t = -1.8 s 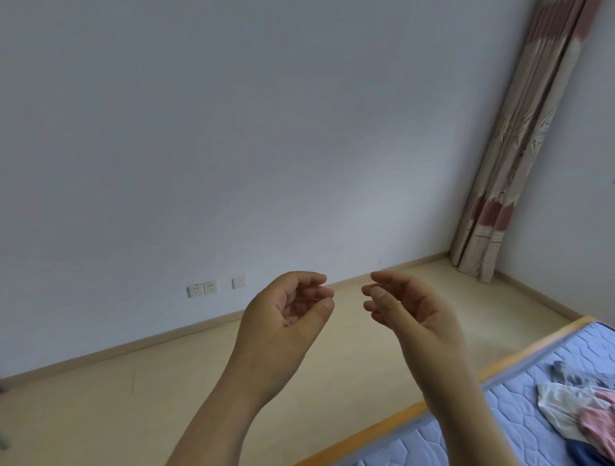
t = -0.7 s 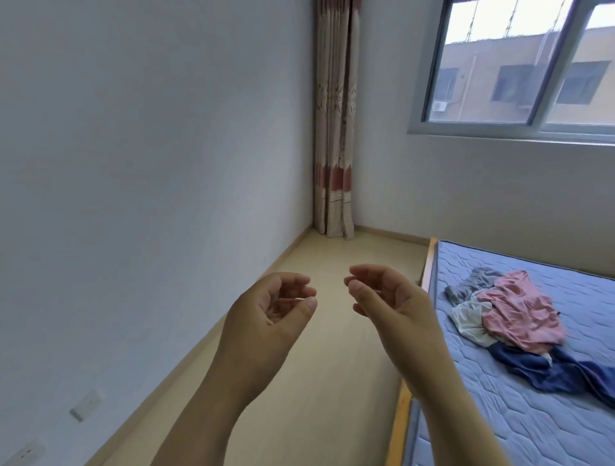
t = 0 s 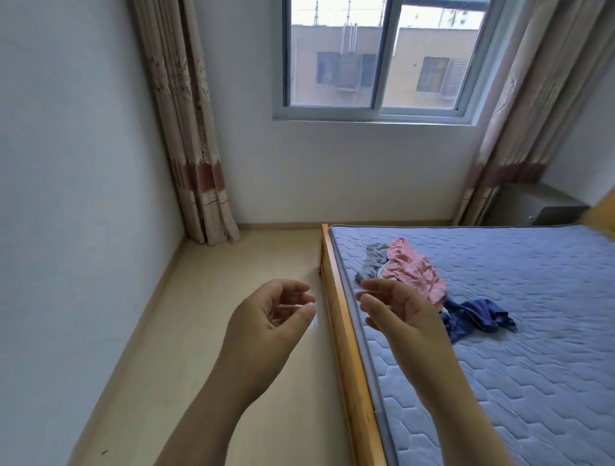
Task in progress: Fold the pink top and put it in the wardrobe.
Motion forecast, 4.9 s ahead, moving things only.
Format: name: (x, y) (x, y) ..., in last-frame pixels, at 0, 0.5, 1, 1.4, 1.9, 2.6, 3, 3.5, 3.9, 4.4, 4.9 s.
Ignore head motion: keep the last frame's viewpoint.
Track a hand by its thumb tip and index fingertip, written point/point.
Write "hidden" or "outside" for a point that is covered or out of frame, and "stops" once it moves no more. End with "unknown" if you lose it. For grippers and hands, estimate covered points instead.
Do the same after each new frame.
pink button-up top: (415, 270) (415, 270) (415, 270) (415, 270) (415, 270) (415, 270) (415, 270) (415, 270) (415, 270) (418, 270) (424, 258)
left hand: (311, 306)/(313, 289) (334, 221)/(337, 211) (324, 184)/(328, 179) (328, 173)/(330, 168) (358, 165)/(361, 161) (371, 179)/(374, 178) (383, 197)/(385, 198) (396, 215)/(398, 217) (400, 234)/(406, 237) (404, 248)/(411, 251) (413, 239)/(409, 239)
right hand: (360, 300)/(358, 288) (366, 225)/(367, 217) (352, 195)/(354, 191) (349, 182)/(351, 178) (381, 174)/(383, 172) (380, 200)/(381, 198) (392, 220)/(393, 218) (402, 235)/(404, 236) (403, 245)/(405, 246) (405, 252)/(406, 257) (414, 245)/(416, 245)

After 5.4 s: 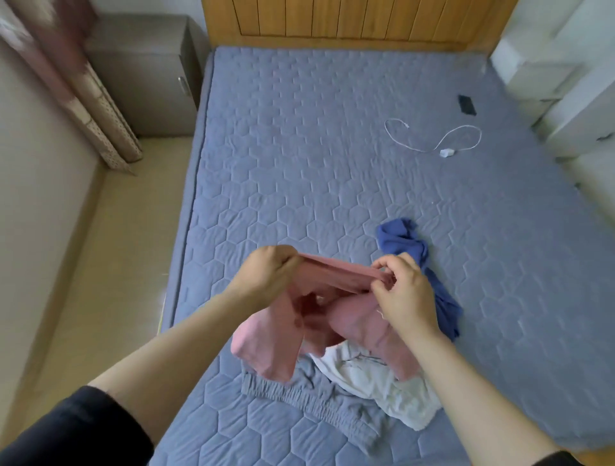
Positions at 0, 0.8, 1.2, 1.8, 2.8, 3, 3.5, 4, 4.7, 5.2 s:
pink button-up top: (332, 303) (320, 221) (345, 232) (287, 225) (291, 206) (240, 204) (167, 203) (263, 257) (282, 232) (159, 195)
left hand: (294, 257)/(278, 270) (207, 39)/(171, 72) (241, 127)/(224, 70) outside outside outside unknown
right hand: (380, 282)/(374, 267) (462, 182)/(460, 191) (422, 22)/(401, 45) (412, 121)/(400, 99) outside (337, 117)/(327, 125) (301, 165)/(278, 179) outside unknown

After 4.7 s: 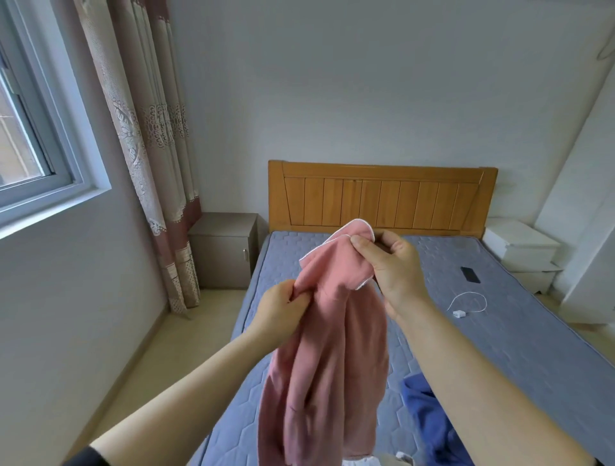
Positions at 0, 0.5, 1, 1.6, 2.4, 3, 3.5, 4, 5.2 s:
pink button-up top: (325, 351) (287, 331) (310, 347) (379, 465) outside outside outside outside outside
left hand: (306, 291)/(303, 304) (287, 236)/(299, 242) (246, 252)/(254, 258) (299, 378)/(256, 387) outside outside (274, 397)/(267, 410) (283, 415)/(279, 423) outside
right hand: (352, 238)/(354, 237) (327, 309)/(316, 314) (353, 295)/(347, 308) (462, 383)/(470, 383) outside outside (379, 405)/(382, 409) (366, 418)/(369, 412) (262, 454)/(258, 456)

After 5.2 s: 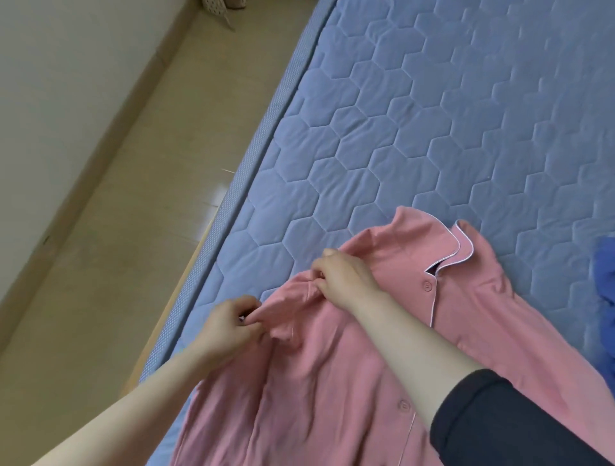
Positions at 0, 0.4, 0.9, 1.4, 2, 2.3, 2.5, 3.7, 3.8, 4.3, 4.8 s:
pink button-up top: (389, 370) (412, 398) (398, 416) (384, 412) (345, 357) (346, 362) (356, 373) (410, 393) stops
left hand: (261, 326)/(260, 327) (338, 388)/(340, 381) (276, 397)/(280, 374) (270, 384)/(237, 390) (165, 283)/(145, 287) (179, 271)/(163, 282) (241, 267)/(229, 278) (304, 289)/(304, 277) (308, 299)/(311, 283) (310, 317)/(299, 290) (358, 279)/(368, 248)
right hand: (319, 274)/(312, 271) (385, 312)/(380, 310) (337, 318)/(324, 305) (312, 284)/(315, 282) (268, 236)/(269, 229) (302, 259)/(306, 233) (336, 276)/(339, 255) (437, 320)/(431, 333) (444, 332)/(441, 327) (457, 331)/(451, 326) (476, 346)/(463, 343)

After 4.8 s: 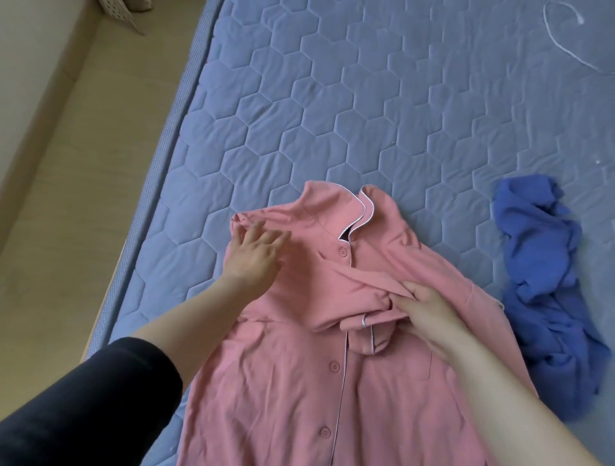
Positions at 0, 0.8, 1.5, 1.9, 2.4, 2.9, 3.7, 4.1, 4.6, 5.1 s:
pink button-up top: (338, 354) (337, 339) (337, 343) (337, 345) (336, 344) (336, 352) (372, 364) (398, 356) (403, 351) (439, 371)
left hand: (280, 258)/(286, 227) (197, 218)/(204, 215) (245, 319)/(246, 305) (201, 321)/(218, 317) (287, 286)/(288, 253) (299, 283)/(288, 246) (474, 281)/(491, 256) (485, 275)/(480, 264) (489, 259)/(477, 253) (542, 311)/(537, 306)
right hand: (388, 295)/(376, 295) (408, 305)/(394, 304) (372, 308)/(364, 307) (419, 270)/(419, 273) (410, 291)/(449, 265) (430, 311)/(453, 279) (543, 354)/(534, 357) (547, 339)/(527, 338) (610, 353)/(607, 337) (604, 420)/(594, 410)

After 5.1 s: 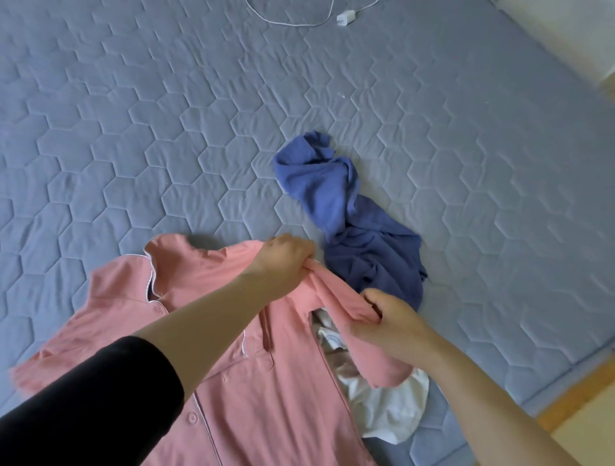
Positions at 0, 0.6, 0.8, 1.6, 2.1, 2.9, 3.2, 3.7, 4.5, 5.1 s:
pink button-up top: (221, 380) (225, 410) (223, 413) outside (251, 454) outside outside outside (156, 430) (172, 399)
left hand: (310, 259)/(309, 256) (326, 323)/(317, 306) (294, 297)/(301, 295) (337, 386)/(338, 369) (357, 279)/(355, 258) (319, 402)/(323, 424) (177, 395)/(168, 451) outside (22, 443)/(30, 460) (30, 421)/(38, 416)
right hand: (352, 327)/(355, 319) (430, 338)/(454, 347) (409, 382)/(403, 372) (435, 439)/(454, 463) (466, 388)/(500, 426) (328, 336)/(339, 351) (287, 340)/(259, 353) (186, 377)/(170, 374) (187, 373)/(198, 340) (196, 338)/(209, 306)

